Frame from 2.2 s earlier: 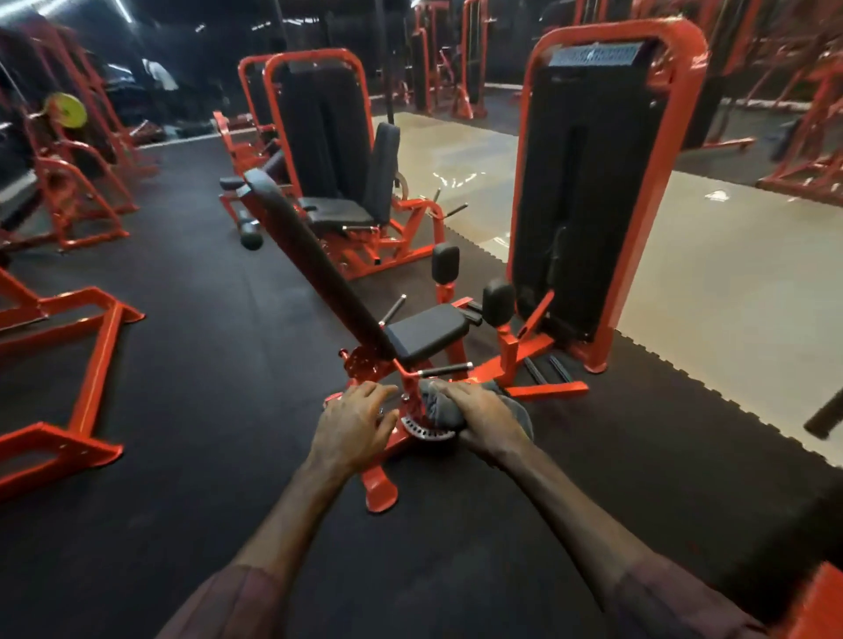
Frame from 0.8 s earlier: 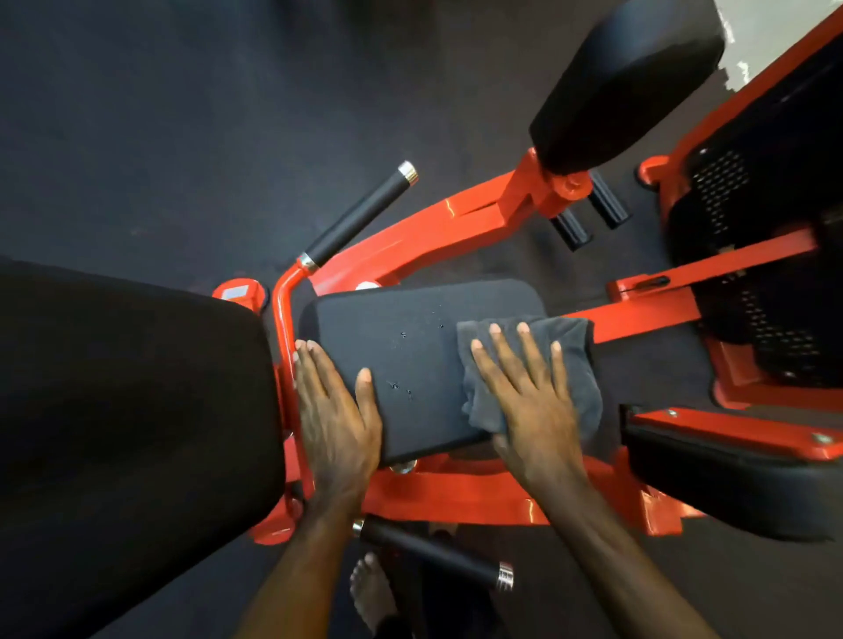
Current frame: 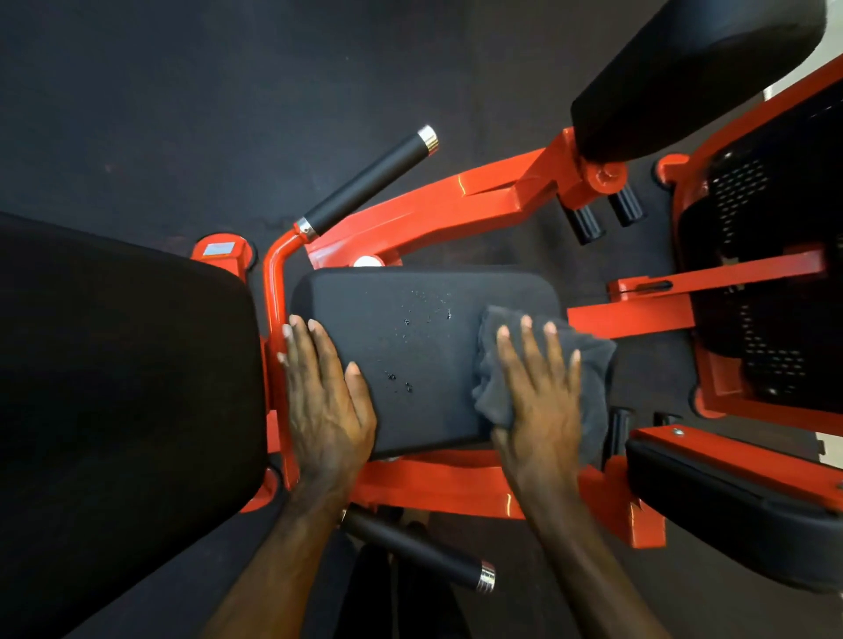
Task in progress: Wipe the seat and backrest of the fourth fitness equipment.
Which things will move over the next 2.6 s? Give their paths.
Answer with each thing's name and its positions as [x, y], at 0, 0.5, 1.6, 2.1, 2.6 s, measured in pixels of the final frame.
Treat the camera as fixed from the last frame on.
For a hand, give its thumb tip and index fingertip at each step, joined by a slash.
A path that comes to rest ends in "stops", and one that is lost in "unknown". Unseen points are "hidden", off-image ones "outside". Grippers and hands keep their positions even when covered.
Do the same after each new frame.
grey cleaning cloth: [544, 379] [521, 375] [471, 340] [438, 306] [451, 319]
right hand: [499, 418]/[507, 332] [478, 405]/[468, 316] [447, 395]/[408, 309] [425, 350]/[381, 277] [431, 369]/[389, 296]

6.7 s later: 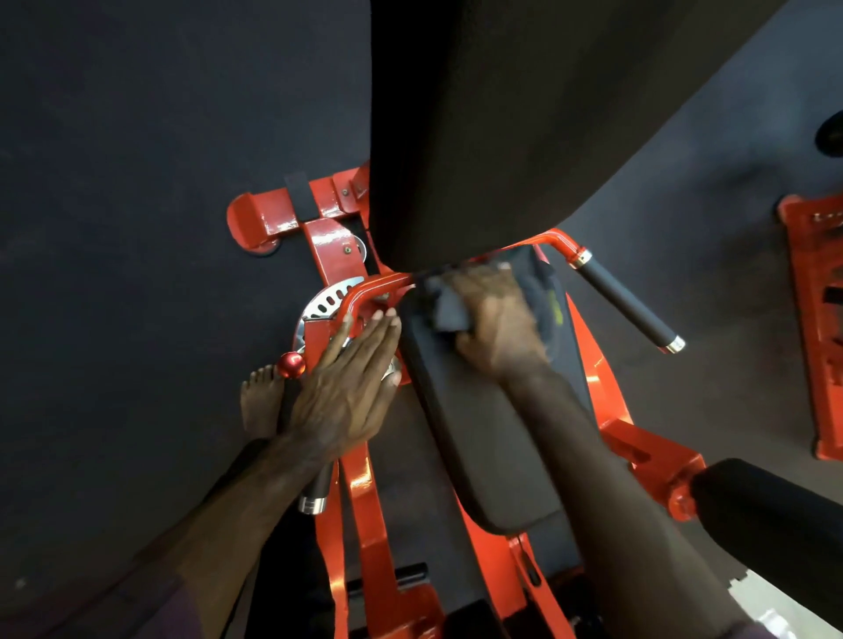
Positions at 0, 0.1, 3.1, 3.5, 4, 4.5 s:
grey cleaning cloth: hidden hidden [569, 521] [521, 538] [462, 522] [431, 470]

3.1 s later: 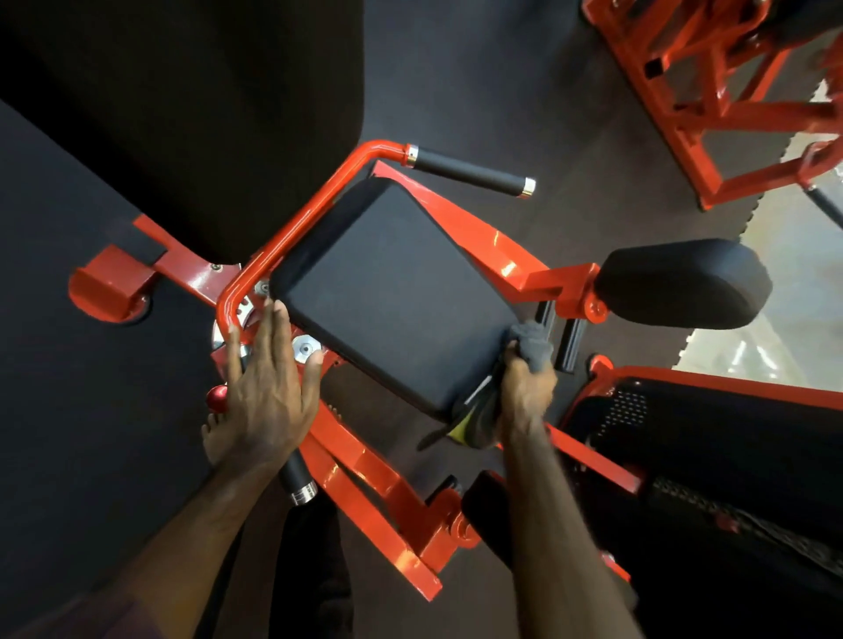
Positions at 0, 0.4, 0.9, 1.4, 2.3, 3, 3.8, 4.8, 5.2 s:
grey cleaning cloth: [507, 375] [482, 411] [431, 428] [381, 407] [254, 320] hidden hidden hidden hidden
left hand: [310, 346]/[267, 305] [311, 349]/[273, 305] [296, 346]/[282, 291] [263, 323]/[278, 296] [164, 293]/[208, 278] unknown
right hand: [511, 342]/[509, 342] [494, 383]/[498, 379] [461, 410]/[464, 415] [417, 391]/[419, 400] [284, 318]/[278, 321] unknown

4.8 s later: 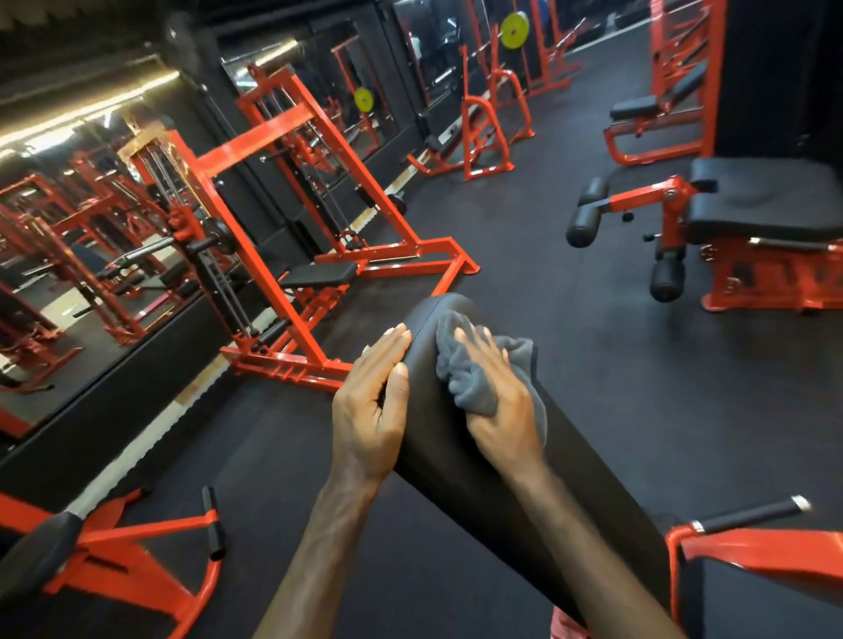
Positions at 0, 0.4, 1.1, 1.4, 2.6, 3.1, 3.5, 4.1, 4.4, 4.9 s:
grey cleaning cloth: [487, 369] [497, 348] [498, 393] [514, 436] [486, 467] [530, 502] [552, 521] [549, 482] [551, 491] [569, 453]
left hand: [395, 369]/[403, 336] [399, 373]/[403, 340] [394, 395]/[396, 360] [398, 420]/[383, 378] [443, 492]/[403, 462] [462, 516]/[426, 490] [465, 516]/[432, 502] [487, 511]/[438, 501] stops
right hand: [473, 384]/[471, 328] [490, 371]/[485, 319] [484, 415]/[476, 358] [497, 457]/[494, 405] [472, 493]/[443, 453] [505, 537]/[488, 501] [528, 540]/[514, 511] [538, 494]/[534, 467] [536, 501]/[533, 481] [559, 477]/[555, 442]

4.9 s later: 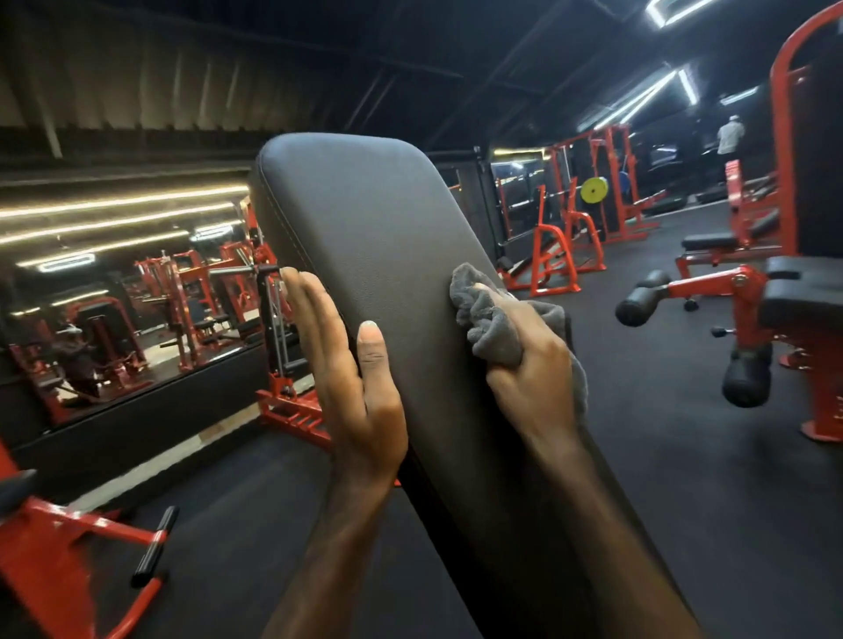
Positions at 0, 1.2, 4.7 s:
grey cleaning cloth: [511, 327] [535, 338] [565, 501]
left hand: [364, 326]/[306, 284] [396, 396]/[347, 348] [433, 482]/[393, 434]
right hand: [498, 372]/[492, 301] [533, 386]/[529, 317] [537, 531]/[541, 469]

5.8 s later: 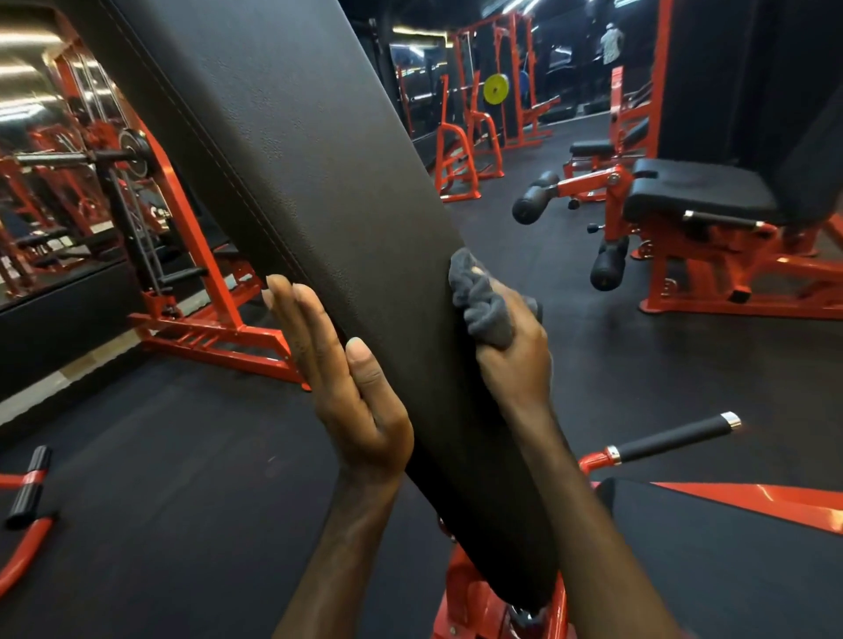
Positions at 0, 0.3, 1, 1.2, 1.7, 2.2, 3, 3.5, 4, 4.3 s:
grey cleaning cloth: [487, 303] [500, 338] [518, 376] [511, 350] [502, 370] [489, 429] [496, 469] [499, 490] [508, 438] [513, 452]
left hand: [351, 340]/[305, 293] [362, 356]/[312, 310] [390, 384]/[337, 339] [388, 383]/[337, 338] [388, 385]/[340, 338] [382, 387]/[341, 336] [406, 413]/[360, 369] [410, 419]/[363, 376] [419, 428]/[370, 390] [424, 436]/[376, 399]
right hand: [481, 333]/[484, 275] [481, 369]/[483, 316] [495, 403]/[495, 359] [503, 377]/[508, 326] [488, 391]/[495, 345] [462, 450]/[472, 395] [467, 496]/[481, 439] [475, 511]/[484, 450] [500, 463]/[505, 406] [493, 483]/[501, 422]

